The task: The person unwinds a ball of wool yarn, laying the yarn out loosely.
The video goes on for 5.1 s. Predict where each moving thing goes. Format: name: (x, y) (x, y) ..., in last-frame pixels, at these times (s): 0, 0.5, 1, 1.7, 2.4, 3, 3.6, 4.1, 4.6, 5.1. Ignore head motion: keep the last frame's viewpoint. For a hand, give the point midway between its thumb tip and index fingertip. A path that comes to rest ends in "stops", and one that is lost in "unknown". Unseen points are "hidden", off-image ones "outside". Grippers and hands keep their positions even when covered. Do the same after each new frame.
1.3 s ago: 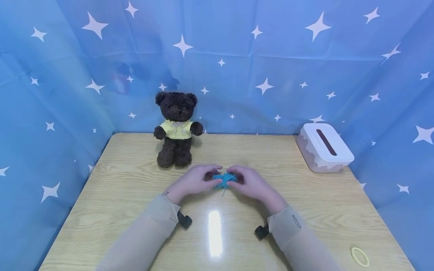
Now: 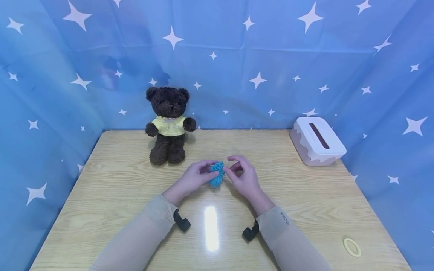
teal ball of wool yarn: (216, 174) (215, 170) (213, 170) (207, 167) (204, 168) stops
left hand: (224, 167) (222, 164) (223, 164) (221, 160) (219, 166) (215, 160) stops
right hand: (231, 165) (226, 172) (229, 171) (229, 172) (235, 168) (242, 165) (223, 168) (221, 173) (228, 168) (231, 167)

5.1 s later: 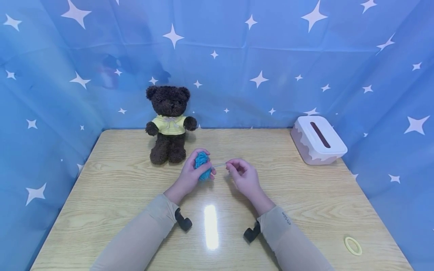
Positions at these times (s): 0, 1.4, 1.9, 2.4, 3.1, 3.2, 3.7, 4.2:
right hand: (232, 166) (250, 160) (232, 167) (218, 176) (221, 174) (223, 172) (229, 168) (237, 164)

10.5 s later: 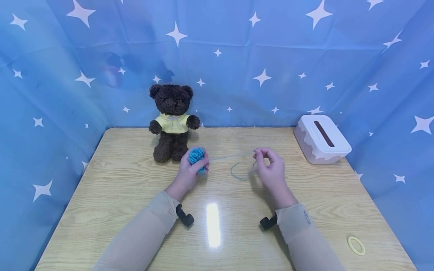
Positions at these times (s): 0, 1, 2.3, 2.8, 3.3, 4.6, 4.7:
teal ball of wool yarn: (197, 160) (198, 161) (201, 163) (200, 163) (198, 162) (204, 166) (204, 166)
left hand: (212, 156) (213, 157) (216, 159) (216, 159) (213, 157) (219, 162) (219, 162)
right hand: (261, 152) (274, 158) (249, 154) (272, 149) (284, 159) (225, 172) (228, 170)

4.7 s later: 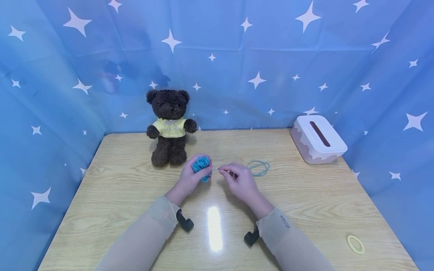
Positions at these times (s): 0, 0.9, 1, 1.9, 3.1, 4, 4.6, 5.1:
left hand: (216, 164) (212, 160) (211, 160) (210, 158) (211, 158) (209, 158) (211, 159) (213, 161)
right hand: (225, 172) (268, 155) (271, 155) (273, 157) (240, 167) (283, 161) (280, 162) (226, 169)

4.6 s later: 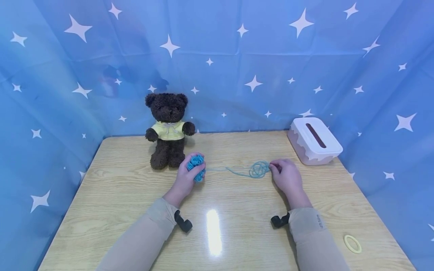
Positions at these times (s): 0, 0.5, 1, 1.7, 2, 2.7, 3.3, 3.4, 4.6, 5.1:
right hand: (277, 163) (225, 171) (225, 171) (268, 161) (283, 160) (275, 160) (220, 173) (218, 174) (272, 159) (284, 163)

